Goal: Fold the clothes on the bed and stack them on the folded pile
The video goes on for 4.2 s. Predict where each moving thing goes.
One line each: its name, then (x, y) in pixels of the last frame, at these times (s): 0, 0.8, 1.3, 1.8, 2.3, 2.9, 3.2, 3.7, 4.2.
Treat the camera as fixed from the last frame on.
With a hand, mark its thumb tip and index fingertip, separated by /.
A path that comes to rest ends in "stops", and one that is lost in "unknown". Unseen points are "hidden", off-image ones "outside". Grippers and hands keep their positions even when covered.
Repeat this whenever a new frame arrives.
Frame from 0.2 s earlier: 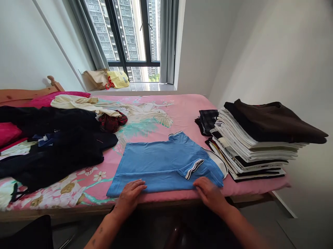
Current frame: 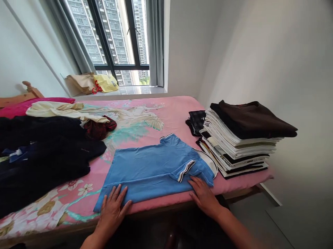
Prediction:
light blue polo shirt: (156, 172) (159, 168) (162, 167) (161, 166) (160, 164) (159, 162) (159, 161) (161, 163) (158, 169)
left hand: (131, 197)/(130, 185) (171, 162)/(174, 159) (185, 170)/(190, 171) (192, 175)/(188, 161) (184, 155)/(183, 154) (184, 154)/(180, 151) (177, 155)/(175, 156) (186, 167)/(190, 163) (188, 171)/(186, 157)
right hand: (191, 191)/(187, 181) (188, 190)/(186, 177) (219, 176)/(219, 173) (215, 168)/(216, 168) (207, 177)/(207, 174) (211, 178)/(212, 185) (210, 179)/(211, 185) (194, 172)/(189, 168) (189, 176)/(187, 166)

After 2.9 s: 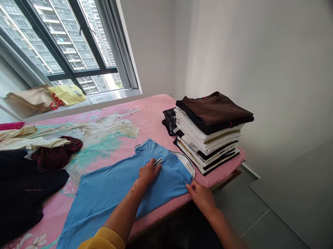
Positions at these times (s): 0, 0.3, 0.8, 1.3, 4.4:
light blue polo shirt: (131, 183) (131, 182) (132, 185) (132, 191) (127, 199)
left hand: (159, 165)/(156, 161) (153, 168)/(152, 168) (163, 180)/(167, 173) (165, 184)/(162, 168) outside
right hand: (189, 185)/(192, 191) (189, 185)/(191, 191) (168, 186)/(163, 182) (169, 188)/(165, 176) (187, 188)/(185, 183)

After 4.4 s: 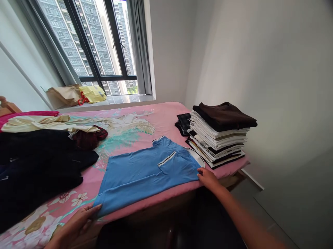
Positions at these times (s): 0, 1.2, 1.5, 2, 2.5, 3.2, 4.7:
light blue polo shirt: (151, 173) (156, 174) (154, 174) (154, 174) (152, 172) (150, 173) (156, 177)
left hand: (103, 203)/(95, 213) (104, 206)/(99, 214) (108, 198)/(110, 192) (135, 201)/(129, 186) (138, 185)/(135, 172) (119, 160)/(119, 156) (115, 189)/(119, 181)
right hand: (198, 173)/(196, 170) (194, 172)/(197, 176) (190, 169)/(189, 166) (172, 182)/(170, 173) (168, 167)/(169, 159) (166, 144)/(162, 141) unknown

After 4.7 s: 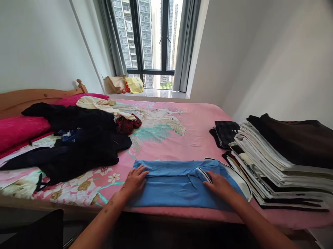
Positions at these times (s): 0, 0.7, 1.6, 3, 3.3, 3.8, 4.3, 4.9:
left hand: (144, 179)/(148, 172) (136, 172)/(135, 174) (159, 175)/(159, 165) (201, 177)/(204, 164) (203, 177)/(203, 162) (203, 173)/(204, 165) (191, 186)/(186, 169) (138, 178)/(127, 181)

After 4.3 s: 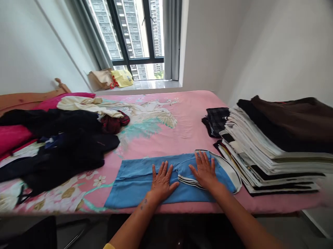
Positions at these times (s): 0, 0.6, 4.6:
light blue polo shirt: (174, 180) (174, 180) (199, 173)
left hand: (178, 183)/(173, 166) (121, 182)/(111, 185) (212, 172)/(205, 159)
right hand: (190, 165)/(195, 154) (175, 198)/(173, 185) (245, 160)/(228, 150)

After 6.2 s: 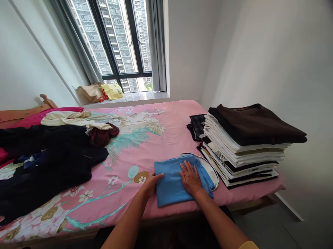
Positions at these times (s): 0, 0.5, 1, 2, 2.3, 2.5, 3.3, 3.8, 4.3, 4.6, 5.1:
light blue polo shirt: (183, 180) (181, 164) (170, 178) (170, 182) (169, 182) (170, 182) (170, 181) (169, 182) (169, 183) (169, 183) (171, 193)
left hand: (166, 174)/(166, 173) (183, 157)/(184, 154) (175, 214)/(178, 205) (151, 178)/(148, 185) (152, 179)/(148, 186) (150, 178)/(150, 186) (150, 175)/(146, 184) (151, 179)/(148, 187) (156, 195)/(151, 206) (156, 204)/(152, 212) (153, 218)/(151, 224)

